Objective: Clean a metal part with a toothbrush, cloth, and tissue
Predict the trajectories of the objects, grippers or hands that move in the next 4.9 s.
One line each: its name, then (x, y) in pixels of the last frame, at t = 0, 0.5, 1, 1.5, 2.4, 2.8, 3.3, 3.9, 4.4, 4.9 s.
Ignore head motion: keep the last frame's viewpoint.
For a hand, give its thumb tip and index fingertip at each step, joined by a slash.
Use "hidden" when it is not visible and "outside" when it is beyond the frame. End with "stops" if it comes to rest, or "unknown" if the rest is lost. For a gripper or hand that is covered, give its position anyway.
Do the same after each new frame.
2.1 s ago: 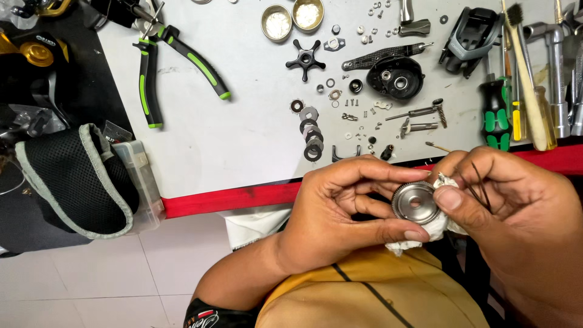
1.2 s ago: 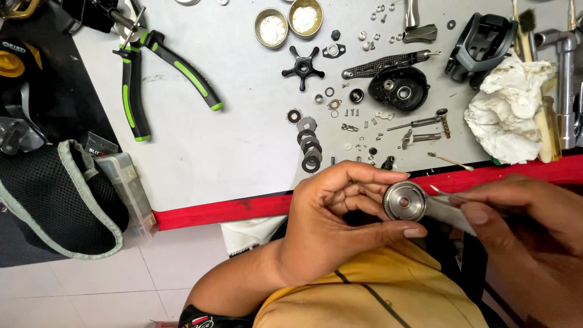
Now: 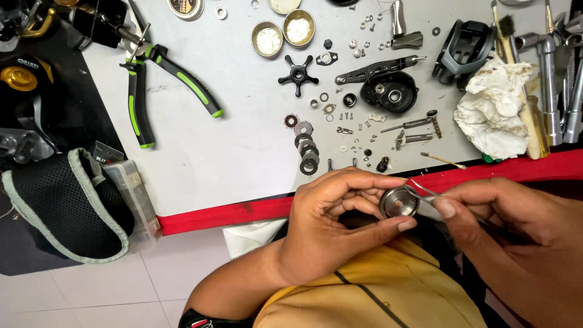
round silver metal gear: (399, 203) (399, 203) (398, 200) (404, 211) (403, 218) (403, 216) (404, 214) (403, 210) stops
curved metal tweezers: (448, 205) (452, 205) (452, 204) (459, 213) (467, 216) (468, 218) (470, 216) (464, 214) (465, 213) (471, 192)
left hand: (407, 227)/(399, 183) (405, 226)/(399, 184) (407, 223)/(397, 179) (407, 233)/(409, 190) (404, 240)/(415, 198) (405, 237)/(413, 197) (406, 236)/(414, 193) (399, 225)/(411, 192) (399, 221)/(411, 186) (399, 224)/(408, 181)
right hand: (446, 200)/(436, 203) (448, 196)/(441, 205) (446, 192)/(443, 206) (442, 199)/(440, 210) (441, 206)/(462, 229) (442, 203)/(463, 225) (444, 202)/(467, 227) (439, 202)/(463, 222) (441, 196)/(466, 216) (482, 190)/(507, 191)

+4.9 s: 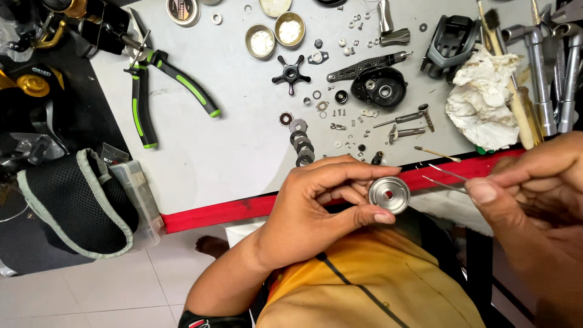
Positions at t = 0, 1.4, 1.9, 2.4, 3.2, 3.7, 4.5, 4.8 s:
round silver metal gear: (389, 195) (401, 168) (460, 188) (470, 226) (432, 287) (430, 274) (412, 236) (411, 232)
crumpled white tissue: (483, 100) (483, 100) (519, 221) (540, 205) (438, 263) (453, 248) (439, 224) (446, 221)
curved metal tweezers: (460, 182) (563, 160) outside (562, 259) (481, 313) (464, 315) (434, 303) (430, 297)
left hand: (387, 213)/(395, 171) (403, 187)/(399, 144) (459, 203)/(463, 158) (475, 244)/(469, 203) (436, 294)/(446, 272) (430, 284)/(439, 258) (403, 246)/(409, 233) (404, 244)/(406, 229)
right hand: (470, 180)/(494, 180) (510, 140)/(525, 143) (515, 225)/(525, 215) (510, 229)/(508, 224) (448, 269)/(447, 266) (441, 270)/(447, 258) (433, 271)/(414, 242) (432, 267)/(412, 237)

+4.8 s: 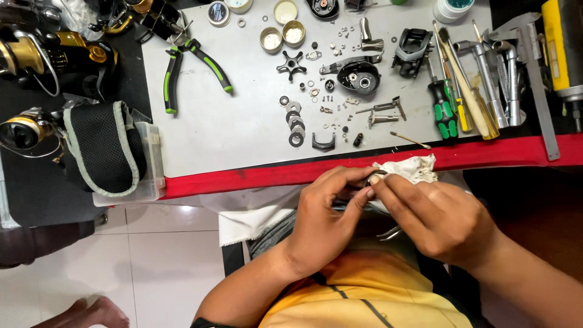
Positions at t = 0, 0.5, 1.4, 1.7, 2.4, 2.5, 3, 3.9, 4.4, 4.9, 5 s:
round silver metal gear: (376, 177) (372, 170) (367, 162) (357, 157) (378, 187) (382, 188) (366, 188) (369, 188) (369, 191) (368, 185) (370, 183)
crumpled white tissue: (406, 169) (383, 169) (377, 199) (393, 182) (383, 183) (390, 171) (410, 178) (407, 195) (391, 194) (388, 212) (400, 206)
curved metal tweezers: (391, 233) (389, 222) (429, 194) (473, 183) (442, 198) (440, 202) (431, 225) (415, 267) hidden hidden hidden
left hand: (370, 188)/(372, 174) (371, 181)/(371, 162) (363, 173)/(360, 158) (353, 166)/(343, 134) (368, 190)/(368, 162) (364, 184)/(366, 156) (353, 198)/(379, 168) (359, 200)/(375, 169) (365, 207)/(370, 173) (365, 200)/(367, 168) (367, 200)/(367, 167)
right hand: (393, 204)/(377, 180) (383, 182)/(381, 168) (376, 177)/(376, 172) (421, 171)/(434, 161) (390, 196)/(392, 186) (392, 198)/(394, 188) (404, 212)/(411, 207) (379, 219)/(382, 209) (377, 215)/(383, 191) (397, 222)/(397, 212) (421, 199)/(437, 195)

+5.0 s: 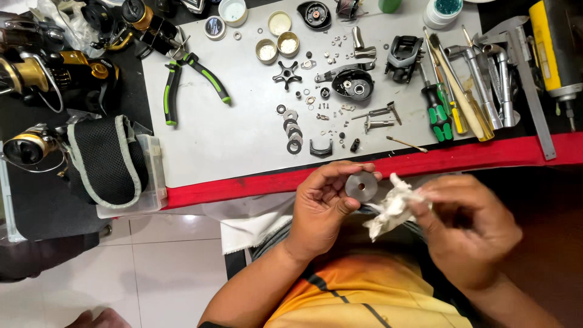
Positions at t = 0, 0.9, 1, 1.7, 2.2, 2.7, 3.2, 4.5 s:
round silver metal gear: (362, 186) (356, 48) (355, 22) hidden hidden hidden (344, 20) hidden
crumpled white tissue: (394, 208) (372, 84) (378, 51) (366, 65) (358, 66) (350, 61) (361, 46) (348, 25)
curved metal tweezers: hidden (436, 50) outside (403, 22) (390, 23) (387, 22) (392, 12) (406, 15)
left hand: (359, 203)/(359, 170) (363, 71)/(362, 36) (357, 38)/outside (336, 29)/outside (333, 27)/outside (326, 22)/(338, 2) (334, 28)/(341, 7) (325, 22)/(323, 10)
right hand: (413, 200)/(428, 196) (369, 56)/(368, 53) (365, 3)/(361, 25) (359, 39)/(354, 37) (352, 43)/(350, 38) (351, 39)/(344, 33) (363, 4)/(383, 41) (358, 28)/(363, 19)

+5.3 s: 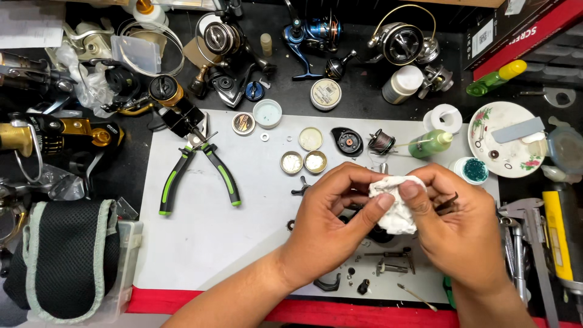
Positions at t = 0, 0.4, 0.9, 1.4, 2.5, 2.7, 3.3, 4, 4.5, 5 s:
round silver metal gear: hidden hidden hidden hidden hidden hidden (403, 169) (391, 171) (379, 170) (381, 173)
crumpled white tissue: (397, 202) (392, 201) (393, 200) (384, 196) (385, 199) (369, 198) (398, 186) (400, 184) (429, 187) (425, 181)
curved metal tweezers: (445, 203) (441, 202) (437, 198) (432, 200) (430, 201) (414, 206) (450, 189) (450, 199) (482, 174) (485, 177)
left hand: (388, 198)/(387, 181) (383, 193)/(380, 195) (382, 199)/(380, 193) (375, 188)/(379, 183) (377, 197)/(371, 193) (365, 184)/(352, 198) (352, 177)/(355, 168) (375, 186)/(369, 179) (366, 174)/(359, 174) (369, 177)/(365, 175)
right hand: (403, 184)/(398, 196) (395, 191)/(402, 202) (390, 190)/(392, 193) (387, 195)/(391, 198) (395, 185)/(388, 200) (382, 196)/(369, 196) (412, 179)/(398, 161) (415, 179)/(410, 174) (445, 160)/(468, 157) (444, 166)/(442, 154)

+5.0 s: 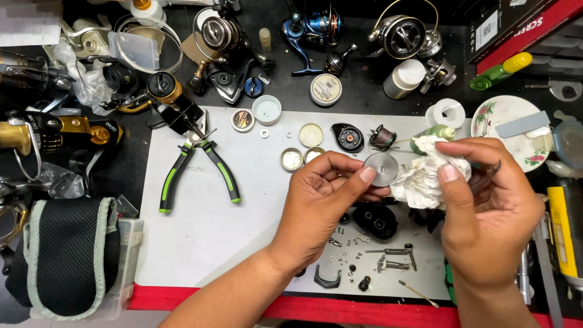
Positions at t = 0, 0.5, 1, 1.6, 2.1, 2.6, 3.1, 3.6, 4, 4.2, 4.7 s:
round silver metal gear: (381, 169) (386, 177) (391, 184) (384, 189) (385, 186) (381, 185) (378, 179) (375, 178) (387, 200) (385, 207) (406, 243)
crumpled white tissue: (426, 178) (371, 173) (397, 179) (420, 184) (416, 176) (404, 188) (405, 183) (404, 191) (570, 213) (547, 230) (553, 253)
left hand: (369, 173)/(365, 172) (368, 182)/(357, 174) (381, 189)/(375, 190) (370, 187)/(369, 185) (370, 186)/(372, 183) (376, 187)/(369, 170) (380, 186)/(378, 180) (375, 181)/(384, 161) (388, 203)/(391, 201) (388, 208)/(391, 204) (408, 246)/(403, 238)
right hand: (446, 162)/(444, 150) (373, 194)/(376, 160) (398, 190)/(393, 170) (419, 186)/(417, 177) (425, 170)/(423, 166) (392, 196)/(388, 172) (394, 188)/(403, 174) (414, 189)/(415, 171) outside (564, 242)/(571, 236) (569, 271)/(572, 263)

